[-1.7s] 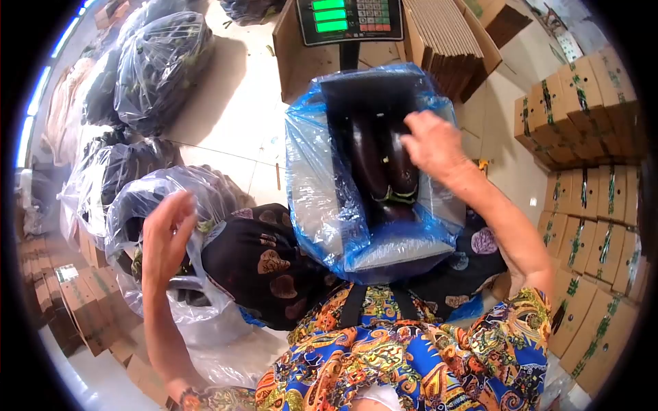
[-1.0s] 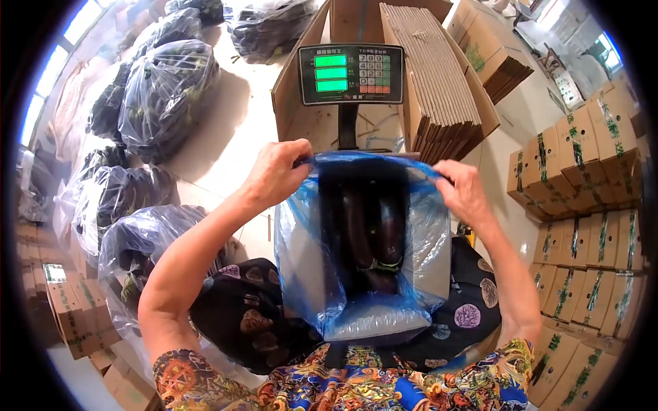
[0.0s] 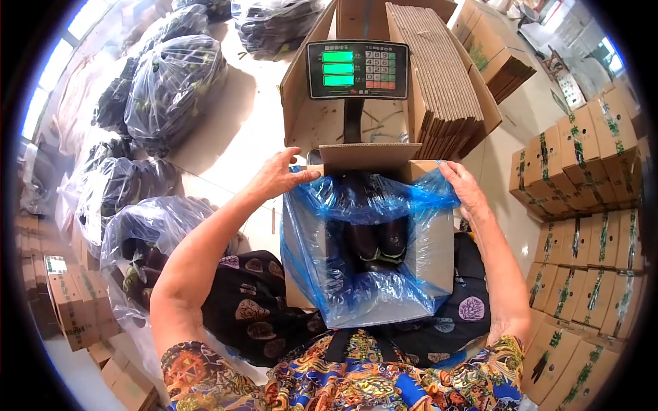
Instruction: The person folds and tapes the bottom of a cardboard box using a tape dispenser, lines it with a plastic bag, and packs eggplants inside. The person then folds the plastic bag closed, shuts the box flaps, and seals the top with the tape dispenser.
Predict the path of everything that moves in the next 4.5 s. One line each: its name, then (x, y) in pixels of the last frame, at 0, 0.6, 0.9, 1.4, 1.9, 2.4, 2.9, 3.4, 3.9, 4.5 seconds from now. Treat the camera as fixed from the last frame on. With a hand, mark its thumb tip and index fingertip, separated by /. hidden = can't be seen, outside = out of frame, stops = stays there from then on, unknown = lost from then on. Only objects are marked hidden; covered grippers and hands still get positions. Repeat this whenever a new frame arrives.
blue plastic liner bag: (368, 236) (368, 236) (363, 234) (357, 218) (367, 233) stops
long-stemmed eggplant: hidden hidden hidden hidden hidden hidden (178, 310) (167, 266) (127, 215) (340, 231)
left hand: (317, 175)/(298, 151) (275, 158)/(272, 159) (267, 145)/(267, 151) (255, 154)/(257, 159) (283, 203)/(285, 206) (150, 237)/(153, 228) (165, 312)/(162, 293) (176, 273)/(160, 258) (118, 212)/(133, 174) (361, 201)/(350, 169)
right hand: (442, 163)/(442, 164) (456, 171)/(462, 177) (422, 201)/(433, 166) (417, 113)/(421, 122) (440, 125)/(440, 123) (383, 220)/(379, 210) (354, 247)/(345, 237) (381, 251)/(376, 240) (365, 246)/(354, 223) (365, 231)/(362, 216)

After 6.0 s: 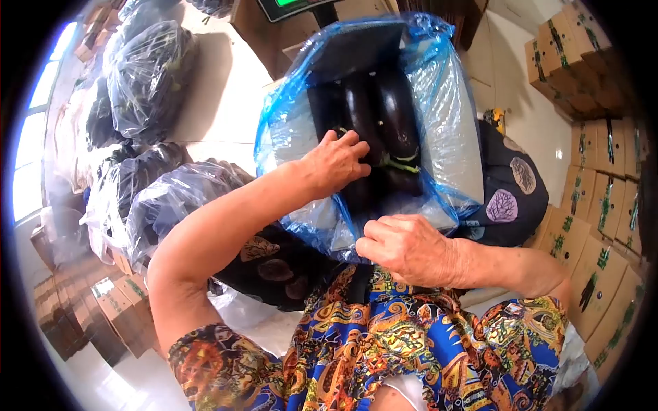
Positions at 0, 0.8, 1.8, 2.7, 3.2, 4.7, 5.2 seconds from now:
long-stemmed eggplant: (357, 185) (349, 164) stops
large plump eggplant: hidden hidden (202, 267) (185, 276) hidden (471, 85) (410, 124)
small slender eggplant: hidden hidden (220, 286) (201, 265) (166, 274) (373, 137) (395, 182)
left hand: (349, 176)/(360, 173) (299, 160)/(316, 116) (187, 271)/(179, 261) (155, 267)/(155, 263) (140, 280)/(127, 272) (336, 107)/(348, 113) (361, 195)/(373, 173)
right hand: (381, 258)/(375, 251) (406, 110)/(402, 93) (390, 170)/(383, 157) (415, 177)/(413, 163) (403, 234)/(392, 220) (525, 67)/(514, 26) (402, 83)/(402, 51)

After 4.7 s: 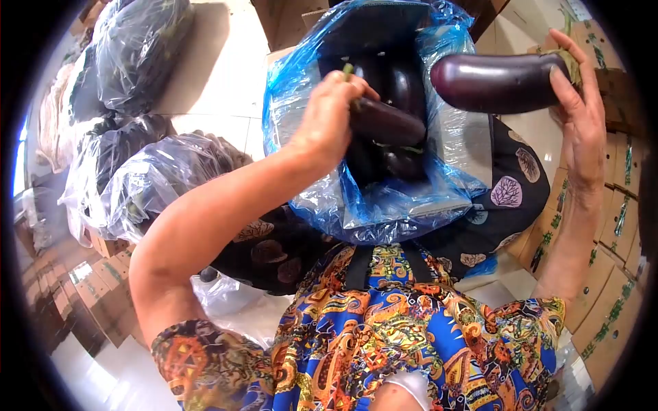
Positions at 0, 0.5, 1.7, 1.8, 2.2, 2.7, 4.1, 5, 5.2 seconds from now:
blue plastic liner bag: (378, 125) (378, 125) (378, 125) (378, 125) (378, 125) (378, 125) (386, 126) stops
large plump eggplant: (499, 82) (432, 112) (345, 97) (347, 93) (343, 90) (352, 91) (339, 95) stops
small slender eggplant: (388, 121) (397, 173) (391, 174) stops
left hand: (354, 84)/(365, 92) (361, 183)/(375, 161) (345, 136)/(367, 130) (349, 130)/(367, 120) (348, 116)/(365, 102) (362, 134)/(358, 128) (328, 144)/(330, 146) (323, 176)/(316, 155) (327, 208)/(305, 153)
right hand: (559, 76)/(548, 37) (437, 67)/(434, 37) (380, 107)/(375, 103) (386, 111)/(381, 103) (389, 110)/(376, 99) (396, 112)/(378, 96) (444, 117)/(448, 113) (498, 84)/(504, 82) (493, 83)/(503, 65)

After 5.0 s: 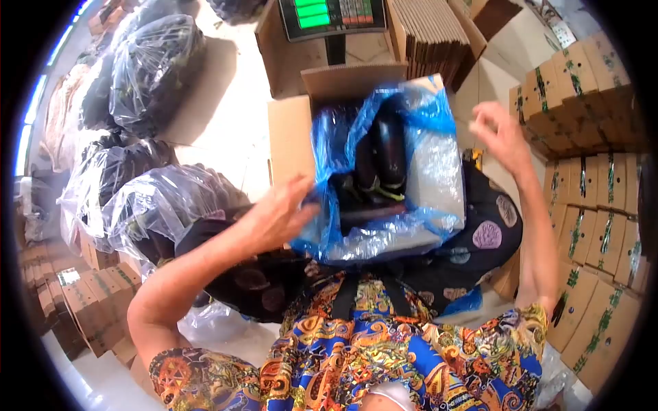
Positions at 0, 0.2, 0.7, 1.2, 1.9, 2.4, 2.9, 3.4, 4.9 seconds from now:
blue plastic liner bag: (378, 175) (374, 172) (376, 174) (373, 186) (374, 197) (373, 178) (393, 145) (382, 151) (368, 161)
left hand: (318, 215)/(312, 198) (320, 243)/(303, 195) (319, 258)/(311, 233) (309, 254)/(299, 219) (315, 263)/(313, 229) (291, 165)/(294, 155) (389, 152)/(404, 127) (335, 107)/(340, 101) (369, 136)/(390, 128)
right hand: (472, 132)/(478, 129) (465, 132)/(476, 114) (446, 111)/(450, 118) (453, 181)/(461, 147) (433, 257)/(426, 269) (439, 156)/(436, 154) (377, 148)/(375, 137) (400, 165)/(395, 143) (368, 173)/(364, 165)

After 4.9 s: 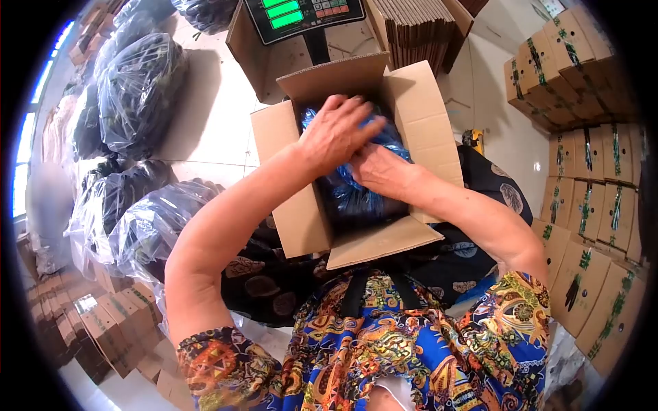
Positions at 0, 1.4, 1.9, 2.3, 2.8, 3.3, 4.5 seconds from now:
cardboard box: (357, 162) (357, 162) (361, 170) (360, 166) (338, 167) (338, 157) (352, 146)
blue plastic liner bag: (357, 162) (357, 159) (348, 180) stops
left hand: (358, 133)/(378, 122) (342, 88)/(333, 78) (358, 162)/(346, 116) (359, 199)/(345, 118) (348, 193)/(347, 120) (287, 108)/(281, 100) (354, 91)/(345, 65)
right hand: (362, 170)/(357, 162) (328, 184)/(315, 143) (397, 261)/(378, 213) (385, 205)/(389, 173) (372, 192)/(384, 140) (391, 223)/(369, 180) (365, 111)/(367, 57)

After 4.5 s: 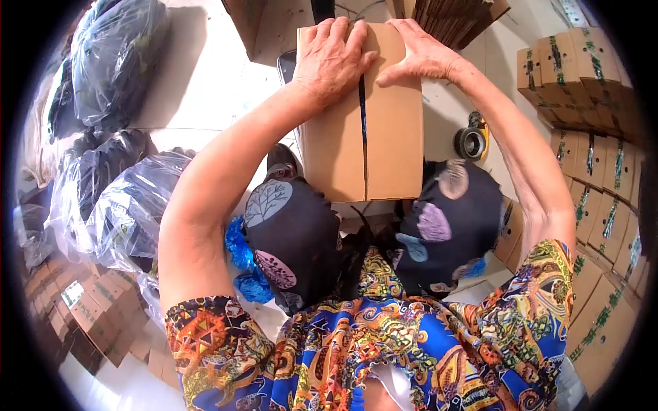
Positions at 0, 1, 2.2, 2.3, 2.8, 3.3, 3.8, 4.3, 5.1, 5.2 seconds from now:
yellow tape dispenser: (473, 139) (476, 149) (546, 94) (524, 85) (383, 79) (381, 100) (387, 102) (398, 111) (390, 123) (388, 125)
left hand: (372, 55)/(365, 25) (392, 37)/(385, 32) outside/(487, 19) (512, 20)/(473, 44) (323, 45)/(327, 60) (239, 99)/(245, 110) (265, 106)/(267, 115) (296, 72)/(290, 58) (414, 51)/(429, 47) (420, 52)/(420, 47)
right hand: (383, 80)/(389, 19) (473, 161)/(485, 165) (496, 130)/(540, 71) (482, 124)/(521, 64) (423, 118)/(418, 52) (433, 123)/(414, 73) (427, 124)/(408, 72) (431, 123)/(413, 75) (429, 138)/(416, 83) (429, 138)/(414, 82)

